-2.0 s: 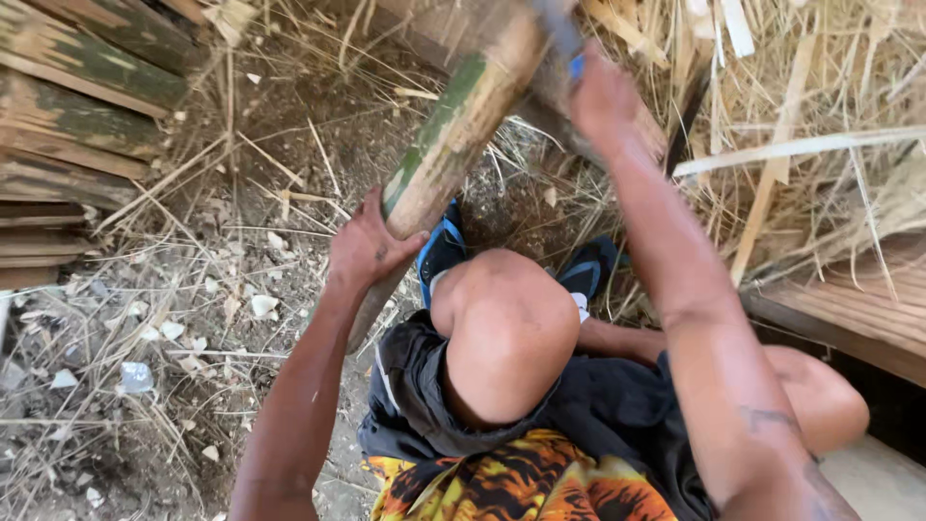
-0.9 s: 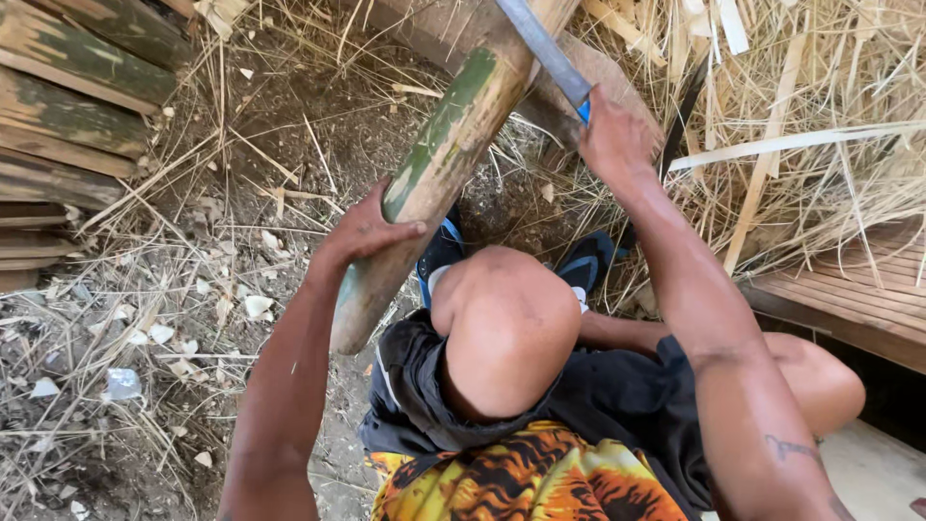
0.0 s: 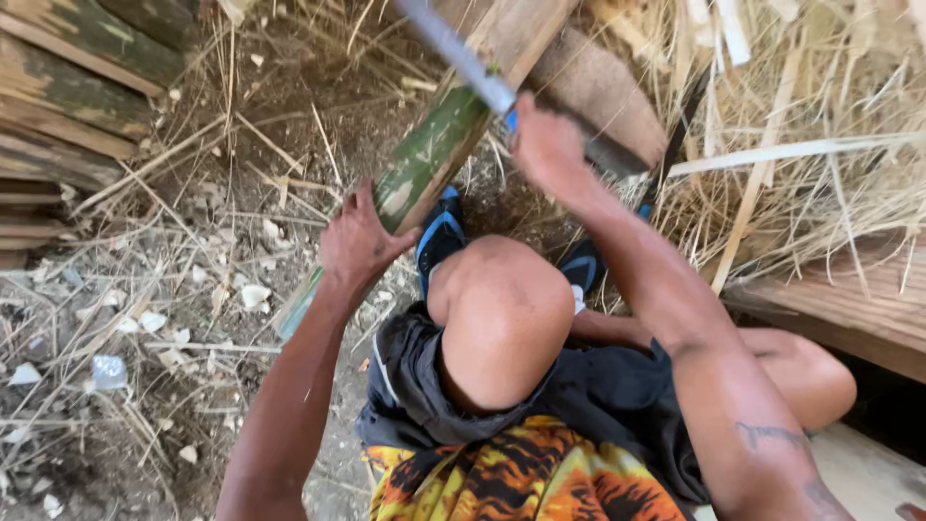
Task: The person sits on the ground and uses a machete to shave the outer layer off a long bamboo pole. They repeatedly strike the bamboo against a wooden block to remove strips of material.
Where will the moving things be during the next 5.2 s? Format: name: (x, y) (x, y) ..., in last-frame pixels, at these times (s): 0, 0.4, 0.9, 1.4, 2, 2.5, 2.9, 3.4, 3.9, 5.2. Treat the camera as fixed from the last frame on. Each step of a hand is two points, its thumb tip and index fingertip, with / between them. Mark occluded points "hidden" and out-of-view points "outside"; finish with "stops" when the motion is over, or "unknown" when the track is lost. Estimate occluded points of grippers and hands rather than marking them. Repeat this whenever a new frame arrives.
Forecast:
long bamboo pole: (427, 159) (430, 155) (423, 158) (420, 157) (413, 170) (423, 156) (426, 167) (423, 179) (428, 166) (431, 158)
machete with blue handle: (466, 62) (492, 52) (534, 37) (443, 77) (424, 131) (524, 40) (414, 120) (404, 155) (441, 102) (485, 56)
right hand: (523, 136)/(529, 120) (549, 115)/(547, 103) (562, 103)/(570, 82) (513, 148)/(513, 134) (512, 155)/(508, 145) (566, 97)/(563, 80) (503, 173)/(501, 157) (499, 172)/(489, 158) (526, 131)/(516, 118) (534, 129)/(533, 112)

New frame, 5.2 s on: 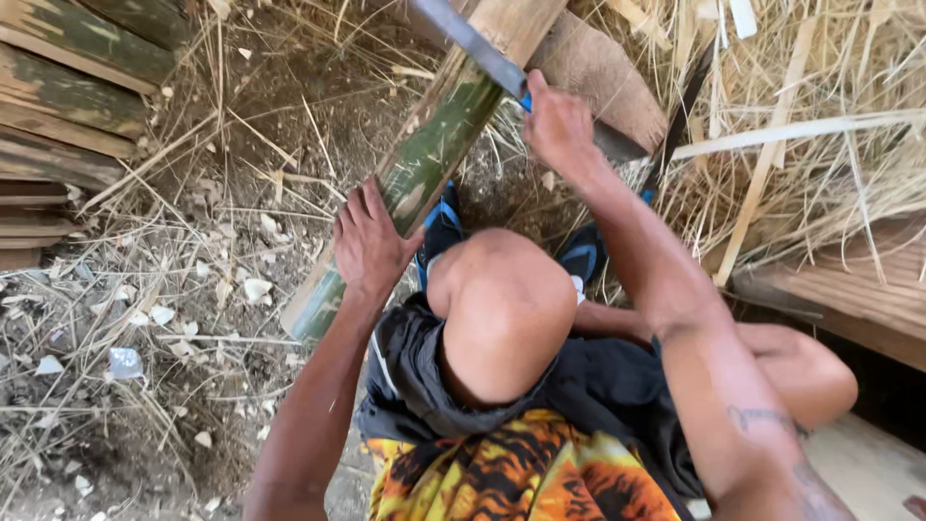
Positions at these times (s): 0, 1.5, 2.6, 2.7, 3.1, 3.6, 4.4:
long bamboo pole: (430, 156) (494, 80) (318, 238) (309, 239) (411, 209) (421, 208) (422, 203)
machete with blue handle: (482, 51) (576, 51) (502, 64) (501, 59) (556, 41) (404, 156) (525, 21)
left hand: (423, 237)/(366, 183) (521, 105)/(478, 31) (436, 175)/(379, 81) (432, 156)/(377, 68) (424, 247)/(376, 170) (433, 255)/(373, 180) (434, 252)/(377, 184)
right hand: (533, 124)/(532, 107) (594, 142)/(611, 119) (543, 151)/(563, 132) (542, 149)/(561, 127) (577, 112)/(599, 95) (503, 142)/(509, 124) (575, 60)/(581, 39)

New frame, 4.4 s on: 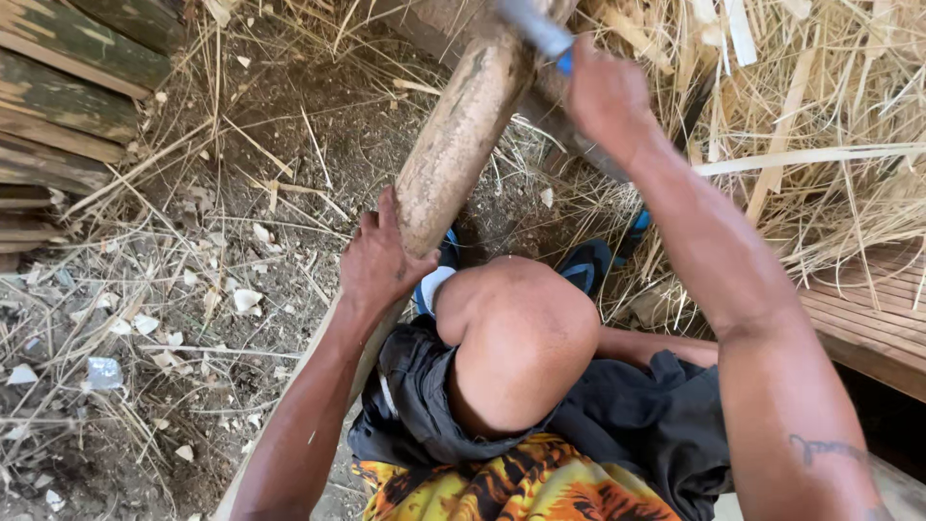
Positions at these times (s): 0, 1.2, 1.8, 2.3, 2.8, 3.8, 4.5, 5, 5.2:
long bamboo pole: (425, 207) (424, 208) (412, 208) (406, 215) (407, 211) (406, 211) (404, 207) (419, 210) (424, 208)
machete with blue handle: (535, 26) (597, 22) (579, 32) (396, 173) (514, 34) (516, 36) (545, 33) (444, 90) (459, 67)
left hand: (436, 256)/(380, 186) (432, 258)/(374, 184) (418, 258)/(375, 185) (410, 259)/(361, 187) (414, 260)/(365, 187) (412, 254)/(368, 180) (413, 249)/(367, 179) (430, 260)/(374, 188) (432, 260)/(378, 188)
right hand: (585, 68)/(591, 46) (619, 57)/(627, 47) (611, 96)/(627, 76) (504, 157)/(499, 144) (559, 88)/(564, 84) (545, 98)/(547, 97) (572, 96)/(581, 79) (536, 128)/(540, 123) (543, 122)/(545, 117)

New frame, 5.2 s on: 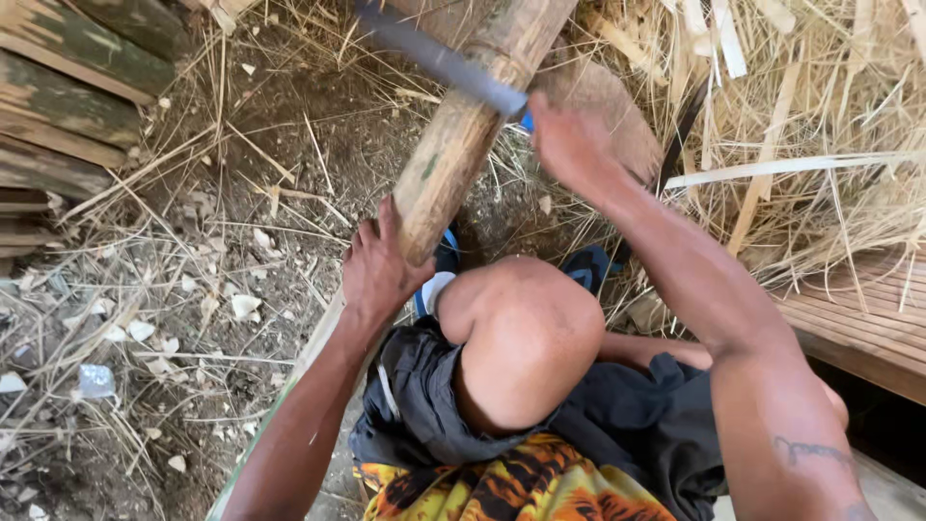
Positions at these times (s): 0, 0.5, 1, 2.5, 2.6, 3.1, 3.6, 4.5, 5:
long bamboo pole: (422, 210) (426, 211) (427, 209) (410, 203) (409, 202) (408, 198) (405, 197) (422, 200) (426, 201)
machete with blue handle: (459, 72) (436, 102) (437, 129) (508, 50) (497, 43) (526, 34) (439, 84) (459, 84) (445, 115)
left hand: (430, 261)/(377, 190) (436, 263)/(383, 193) (437, 266)/(385, 195) (416, 247)/(365, 173) (415, 244)/(365, 174) (417, 244)/(367, 173) (413, 243)/(367, 174) (429, 251)/(378, 181) (433, 253)/(381, 184)
right hand: (540, 127)/(542, 122) (531, 137)/(527, 123) (550, 124)/(549, 123) (544, 112)/(547, 98) (542, 115)/(545, 104) (561, 89)/(565, 84) (533, 130)/(532, 121) (545, 128)/(540, 131) (537, 138)/(533, 133)

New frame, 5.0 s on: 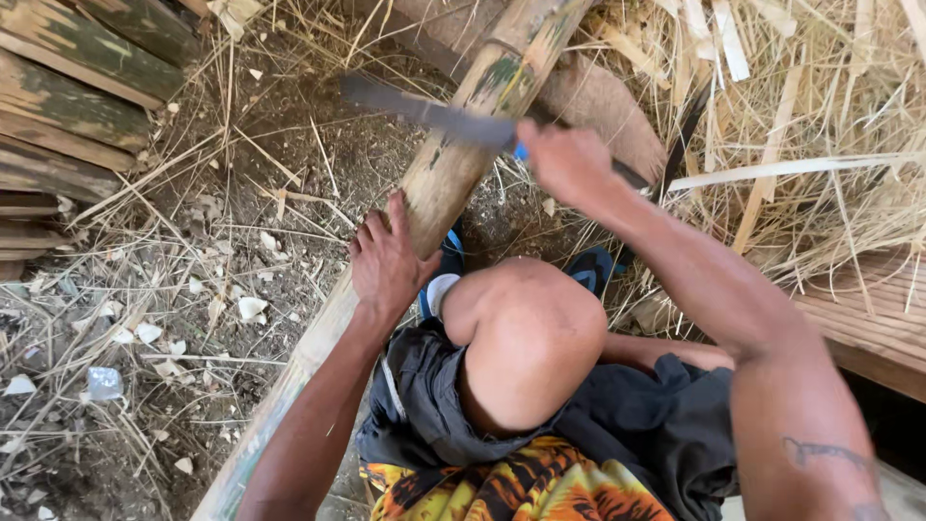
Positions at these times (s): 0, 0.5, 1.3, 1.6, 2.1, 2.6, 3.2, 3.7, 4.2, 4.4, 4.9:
long bamboo pole: (431, 205) (431, 206) (412, 210) (423, 203) (420, 201) (417, 201) (413, 201) (413, 203) (428, 209) stops
machete with blue handle: (449, 120) (490, 68) (552, 50) (471, 83) (435, 107) (530, 45) (428, 139) (568, 44) (441, 146) (538, 34) (454, 92)
left hand: (439, 257)/(387, 190) (439, 257)/(389, 192) (417, 241)/(385, 198) (431, 250)/(380, 182) (428, 245)/(376, 176) (426, 244)/(376, 176) (422, 242)/(373, 177) (424, 249)/(375, 185) (438, 258)/(382, 193) stops
right hand: (541, 141)/(536, 137) (573, 114)/(576, 119) (599, 121)/(612, 107) (541, 149)/(544, 134) (527, 150)/(525, 139) (588, 117)/(589, 99) (536, 147)/(534, 143) (593, 98)/(593, 78) (550, 140)/(545, 136) (581, 91)/(581, 84) (548, 117)/(545, 117)

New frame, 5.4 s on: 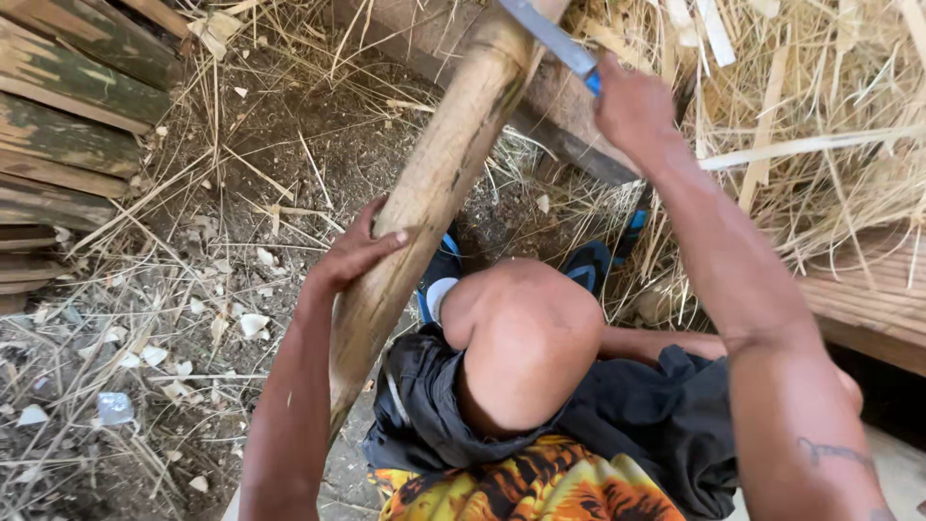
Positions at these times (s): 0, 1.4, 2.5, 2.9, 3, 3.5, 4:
machete with blue handle: (553, 38) (569, 18) (399, 143) (429, 100) (481, 58) (487, 59) (514, 30)
left hand: (411, 242)/(380, 200) (420, 257)/(361, 188) (412, 250)/(358, 185) (413, 246)/(355, 182) (415, 243)/(357, 181) (409, 267)/(360, 197) (411, 267)/(357, 189)
right hand: (611, 90)/(612, 79) (574, 58)/(588, 29) (507, 145)/(504, 143) (529, 124)/(527, 115) (545, 116)/(545, 95) (546, 132)/(553, 111) (548, 88)/(548, 88)

